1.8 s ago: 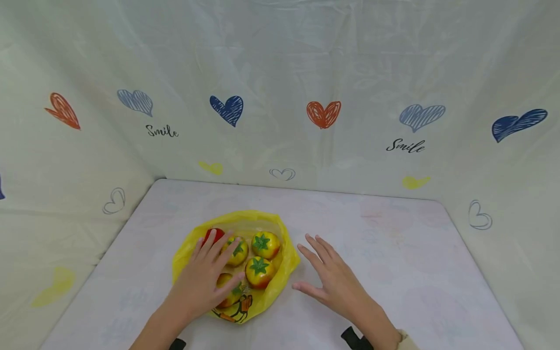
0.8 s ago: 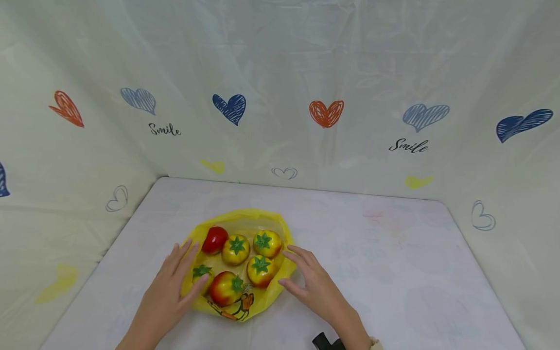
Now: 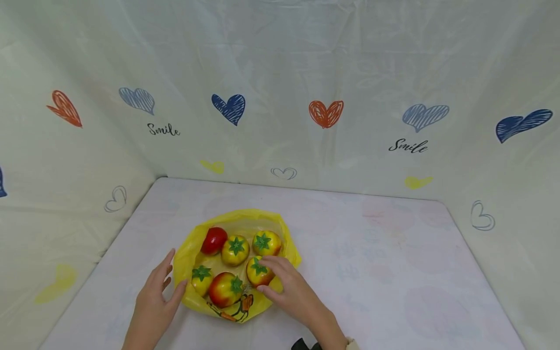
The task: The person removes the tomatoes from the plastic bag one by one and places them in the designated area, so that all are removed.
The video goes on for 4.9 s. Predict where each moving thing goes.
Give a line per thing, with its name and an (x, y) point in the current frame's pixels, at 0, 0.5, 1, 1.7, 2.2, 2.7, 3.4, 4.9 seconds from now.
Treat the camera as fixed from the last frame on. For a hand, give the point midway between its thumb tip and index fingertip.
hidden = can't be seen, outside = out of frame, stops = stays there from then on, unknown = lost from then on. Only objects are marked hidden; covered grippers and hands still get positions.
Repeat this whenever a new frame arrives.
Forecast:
yellow-red tomato: (260, 270) (256, 270) (256, 269) (254, 272) (253, 272) (255, 268) (277, 252) (322, 244)
right hand: (254, 278) (243, 285) (245, 278) (245, 277) (243, 279) (247, 277) (270, 262) (318, 250)

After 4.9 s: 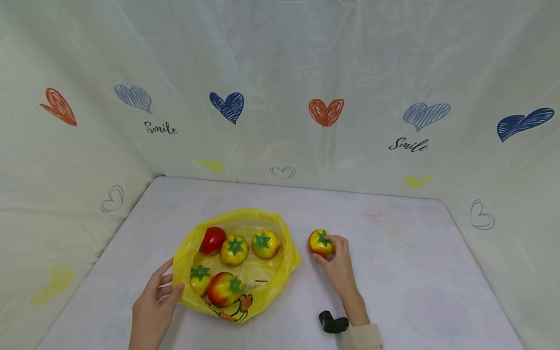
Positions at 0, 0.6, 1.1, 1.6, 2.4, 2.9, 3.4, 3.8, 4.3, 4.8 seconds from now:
right hand: (318, 249) (319, 244) (320, 243) (324, 245) (320, 265) (312, 269) (285, 274) (263, 284) (251, 291) (246, 294)

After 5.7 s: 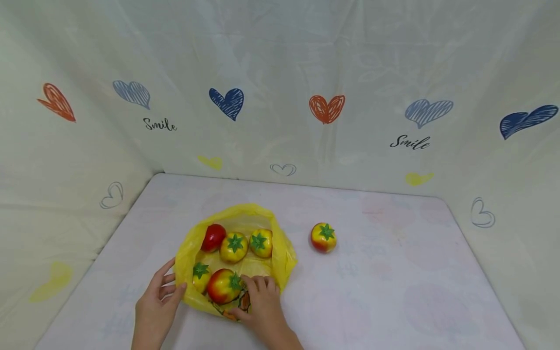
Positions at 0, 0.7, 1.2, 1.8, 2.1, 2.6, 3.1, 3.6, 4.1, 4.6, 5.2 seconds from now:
yellow-red tomato: (225, 286) (223, 284) (228, 285) (245, 277) (255, 271) (293, 256) (335, 251) (355, 254) (355, 245) (350, 240) (351, 240)
right hand: (229, 296) (214, 287) (219, 288) (236, 278) (247, 272) (287, 257) (330, 252) (353, 254) (354, 245) (350, 240) (350, 241)

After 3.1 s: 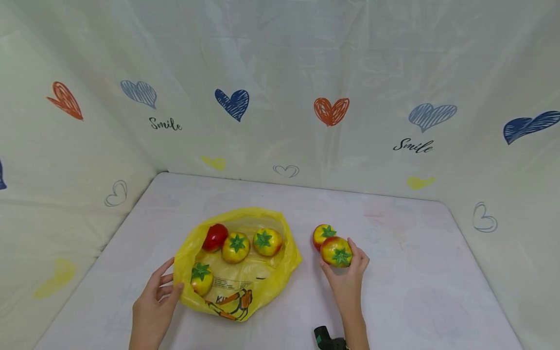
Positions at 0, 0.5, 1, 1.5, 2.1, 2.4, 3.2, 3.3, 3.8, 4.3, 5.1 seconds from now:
yellow-red tomato: (337, 253) (358, 256) (357, 247) (353, 242) stops
right hand: (332, 253) (355, 256) (356, 247) (352, 242) (352, 243) (353, 243) (360, 254) (361, 256) (352, 253) (295, 251) (264, 248)

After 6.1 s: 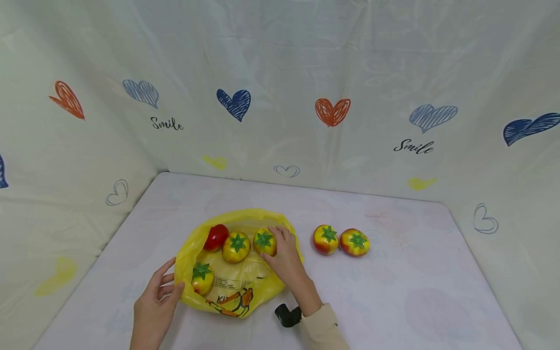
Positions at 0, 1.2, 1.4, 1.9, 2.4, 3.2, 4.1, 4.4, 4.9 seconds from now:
yellow-red tomato: (265, 241) (261, 245) (259, 248) (256, 257) (253, 268) (255, 273) (259, 268) (264, 266) (284, 260)
right hand: (261, 242) (256, 247) (254, 250) (250, 259) (249, 271) (249, 277) (255, 271) (260, 269) (280, 263)

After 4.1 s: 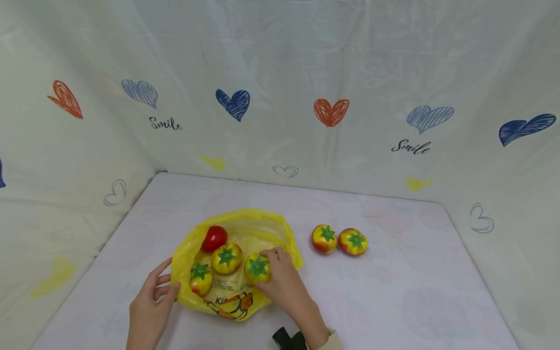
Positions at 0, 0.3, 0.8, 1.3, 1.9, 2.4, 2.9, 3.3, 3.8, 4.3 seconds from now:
yellow-red tomato: (258, 268) (263, 266) (283, 259) (303, 258) (318, 260) (325, 267) stops
right hand: (254, 271) (259, 269) (279, 263) (299, 259) (316, 263) (324, 268) (330, 271) stops

